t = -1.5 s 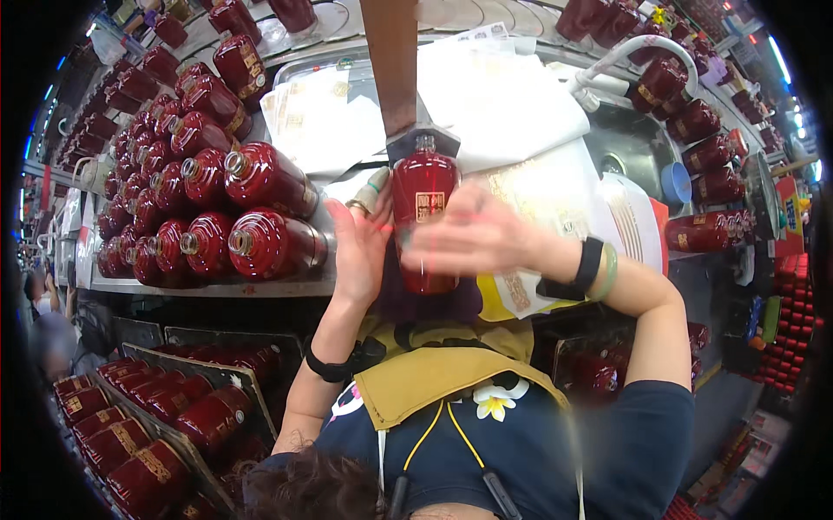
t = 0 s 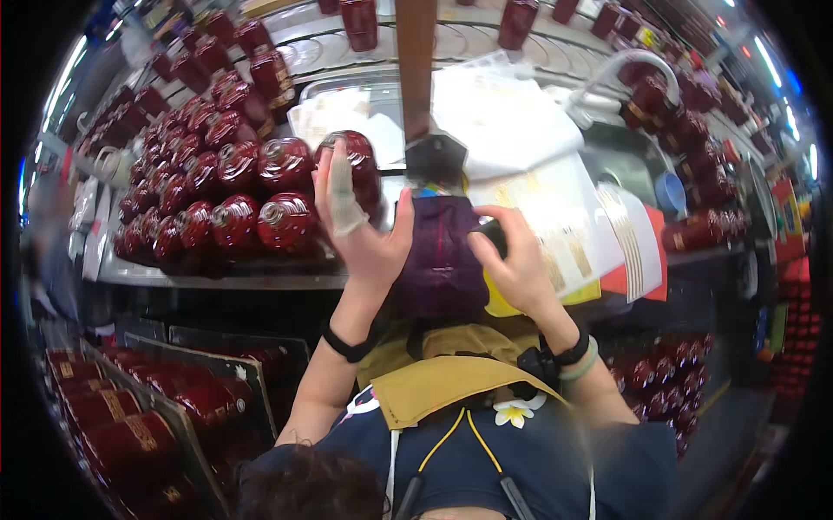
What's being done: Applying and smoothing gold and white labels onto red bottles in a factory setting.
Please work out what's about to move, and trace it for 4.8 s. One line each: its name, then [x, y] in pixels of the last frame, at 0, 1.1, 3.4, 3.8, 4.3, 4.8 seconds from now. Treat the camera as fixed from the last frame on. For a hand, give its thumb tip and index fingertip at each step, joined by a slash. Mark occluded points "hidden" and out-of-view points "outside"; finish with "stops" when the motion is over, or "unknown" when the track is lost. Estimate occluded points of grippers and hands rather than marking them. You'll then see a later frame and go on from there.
red bottle with gold decals: [696, 234] [696, 234] [683, 230] [687, 232] [595, 220] [444, 230]
small black squeegee: [492, 238] [396, 240] hidden hidden hidden hidden
left hand: [402, 189]/[344, 149] [368, 264]/[376, 246] [111, 174]/[99, 172] [348, 185]/[333, 138] [542, 283]/[535, 181] [459, 218]/[435, 203]
right hand: [477, 238]/[481, 215] [393, 253]/[397, 228] [699, 185]/[712, 188] [709, 215]/[714, 218] [644, 208]/[647, 191] [463, 190]/[451, 196]

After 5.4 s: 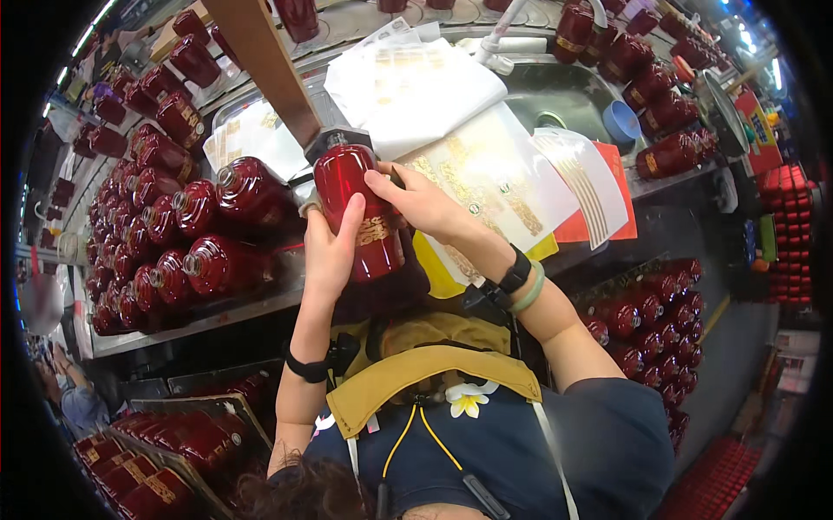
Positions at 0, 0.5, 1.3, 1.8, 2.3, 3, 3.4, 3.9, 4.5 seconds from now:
small black squeegee: [394, 178] [472, 139] [505, 149] hidden hidden [527, 187] [492, 191] hidden hidden
left hand: [355, 197]/[346, 191] [255, 340]/[193, 325] [276, 271]/[265, 268] [262, 256]/[262, 258] unknown
right hand: [373, 177]/[374, 177] [444, 143]/[436, 110] [465, 146]/[455, 112] [429, 199]/[419, 156] [495, 200]/[495, 172] [512, 182]/[506, 167] [479, 191]/[474, 176] [475, 194]/[470, 177] [468, 199]/[459, 183]

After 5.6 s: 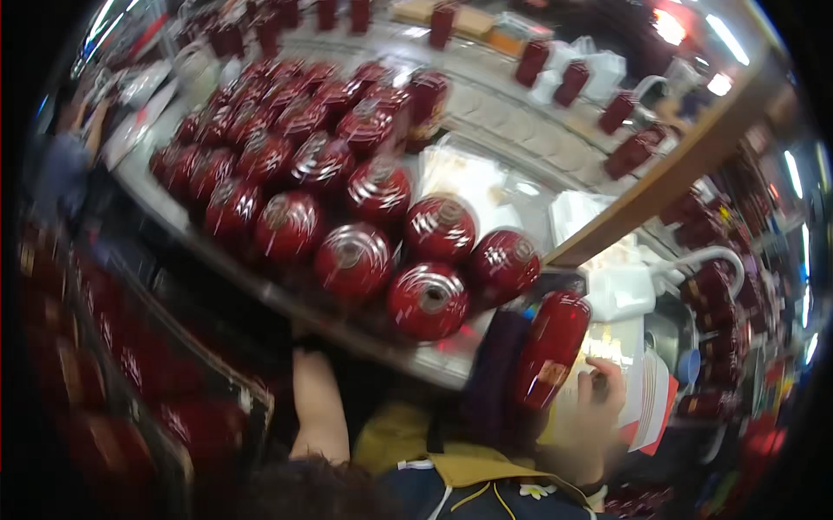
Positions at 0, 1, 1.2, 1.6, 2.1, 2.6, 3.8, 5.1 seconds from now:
stack of gold-striped decal sheets: hidden [380, 434] [404, 440] [433, 435] hidden hidden hidden hidden
gold-striped decal sheet: hidden hidden hidden hidden [568, 299] [485, 349] [525, 419] [538, 420]
small black squeegee: [599, 386] [478, 419] [513, 434] hidden hidden hidden [568, 436] [564, 414]
right hand: [583, 376]/[591, 363] [445, 432]/[452, 400] [473, 443]/[465, 420] [522, 414]/[511, 389] [628, 383]/[599, 340] [573, 409]/[544, 383] [545, 430]/[540, 404] [553, 411]/[537, 387]

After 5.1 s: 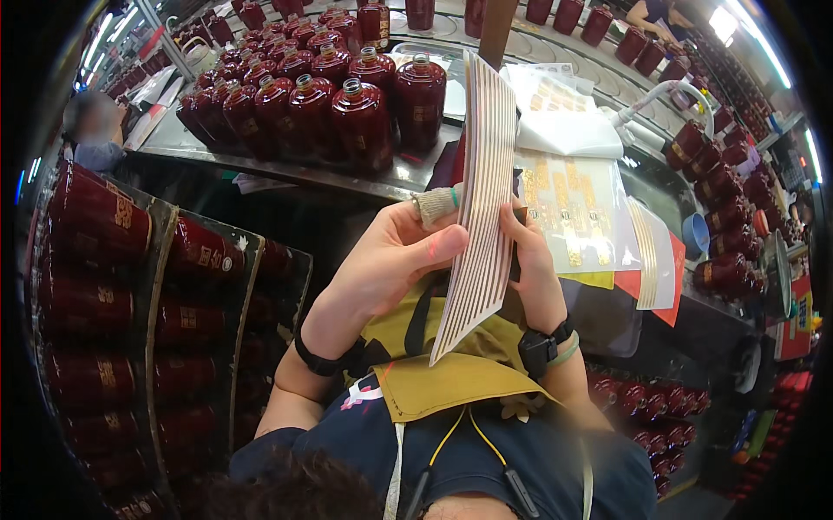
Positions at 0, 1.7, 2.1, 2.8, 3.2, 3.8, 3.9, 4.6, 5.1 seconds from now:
gold-striped decal sheet: [482, 208] [529, 129] [697, 151] [656, 200] [646, 205] [645, 194] [645, 179] stops
small black squeegee: [519, 216] hidden hidden hidden hidden [679, 225] [669, 236] hidden hidden
right hand: [501, 205]/[483, 190] [524, 118]/[505, 101] [733, 168]/[735, 154] [669, 180]/[674, 168] [663, 215]/[661, 219] [668, 201]/[662, 210] [658, 216]/[653, 224] [639, 307]/[646, 279] [639, 321]/[646, 288]

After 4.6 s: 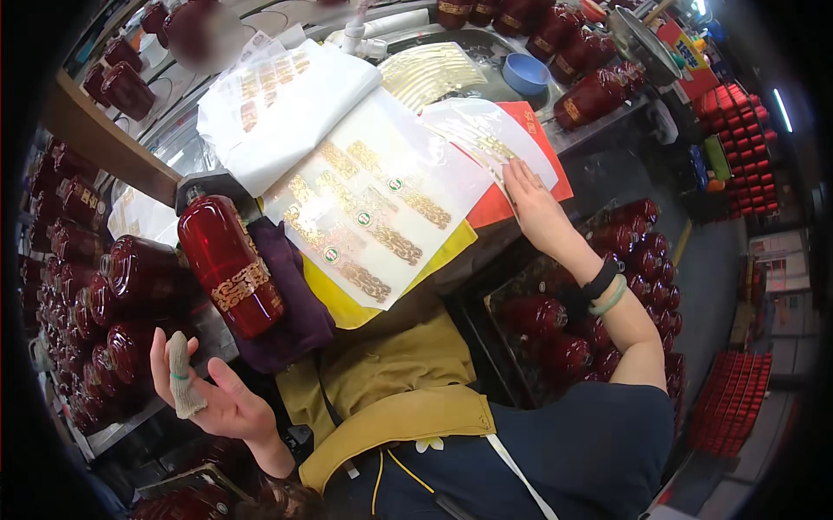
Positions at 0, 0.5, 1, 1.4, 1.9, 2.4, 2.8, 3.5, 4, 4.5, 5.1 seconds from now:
thin gold decal strip: hidden hidden hidden hidden [356, 258] [270, 330] [273, 319] [274, 318] [271, 320] [279, 317] [282, 312]
small black squeegee: hidden hidden hidden hidden [404, 244] [320, 311] [323, 299] [325, 298] [322, 298] [333, 289] [335, 283]
right hand: [518, 200]/[504, 170] [528, 215]/[511, 180] [478, 114]/[497, 109] [500, 76]/[499, 80] [364, 257]/[370, 258] [280, 326]/[286, 320] [283, 313]/[294, 307] [284, 308]/[294, 303] [282, 310]/[292, 304] [296, 310]/[305, 299] [299, 302]/[311, 294]

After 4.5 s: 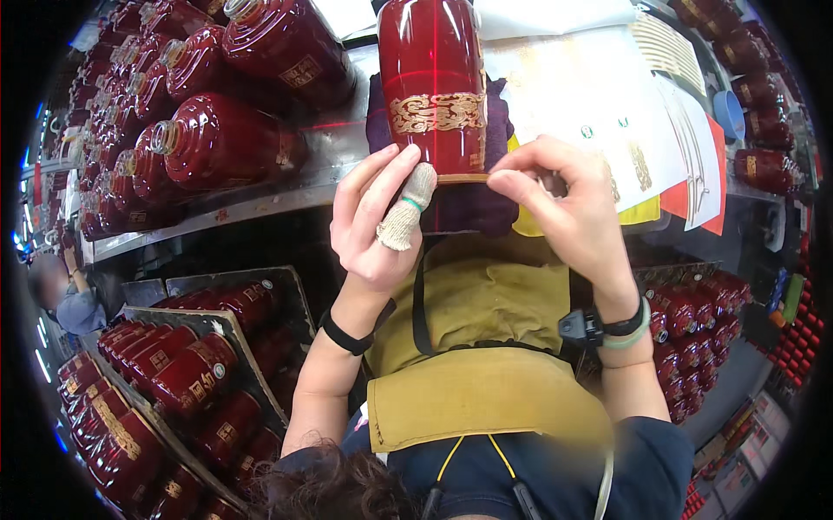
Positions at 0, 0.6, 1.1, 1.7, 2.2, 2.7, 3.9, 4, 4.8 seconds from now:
left hand: [420, 175]/[413, 156] [422, 179]/[425, 161] [412, 176]/[408, 161] [415, 173]/[403, 153] [403, 195]/[402, 197] [419, 188]/[397, 198] [415, 180]/[403, 169] [414, 181]/[400, 168] [416, 179]/[403, 158]

